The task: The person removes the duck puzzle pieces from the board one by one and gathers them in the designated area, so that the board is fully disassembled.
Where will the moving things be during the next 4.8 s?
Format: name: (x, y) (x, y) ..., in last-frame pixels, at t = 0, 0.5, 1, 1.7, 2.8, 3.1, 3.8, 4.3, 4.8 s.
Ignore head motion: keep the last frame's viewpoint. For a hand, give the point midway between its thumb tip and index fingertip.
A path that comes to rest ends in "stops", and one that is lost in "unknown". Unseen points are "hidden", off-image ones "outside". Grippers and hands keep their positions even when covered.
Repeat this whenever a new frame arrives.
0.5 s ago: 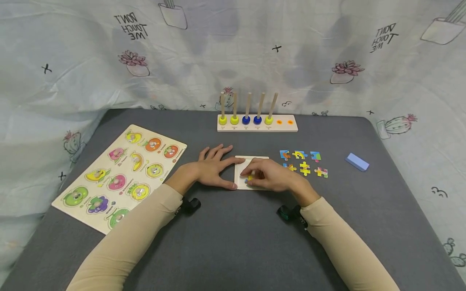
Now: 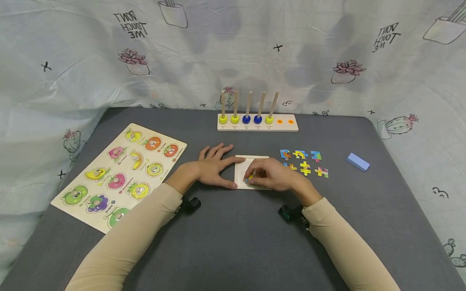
yellow and blue jigsaw edge piece: (251, 179) (253, 176) (260, 173) (278, 175) (307, 181) (309, 182) stops
right hand: (245, 182) (248, 177) (254, 172) (272, 171) (300, 176) (301, 176) (301, 178) (298, 177) (291, 174)

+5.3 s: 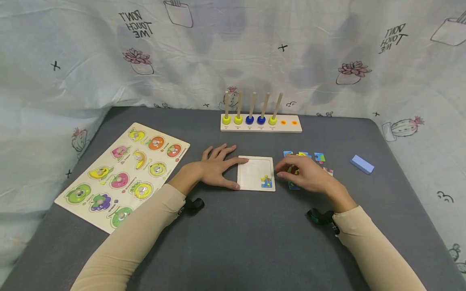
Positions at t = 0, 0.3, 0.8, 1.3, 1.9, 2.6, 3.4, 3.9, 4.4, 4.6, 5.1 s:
yellow and blue jigsaw corner piece: (267, 182) (267, 182) (266, 181) (267, 182) (267, 182) (267, 182) (277, 177) (292, 175) (305, 175) (311, 174) (324, 181)
right hand: (276, 175) (268, 176) (263, 183) (262, 183) (264, 186) (262, 185) (271, 178) (287, 176) (302, 175) (307, 176) (320, 181)

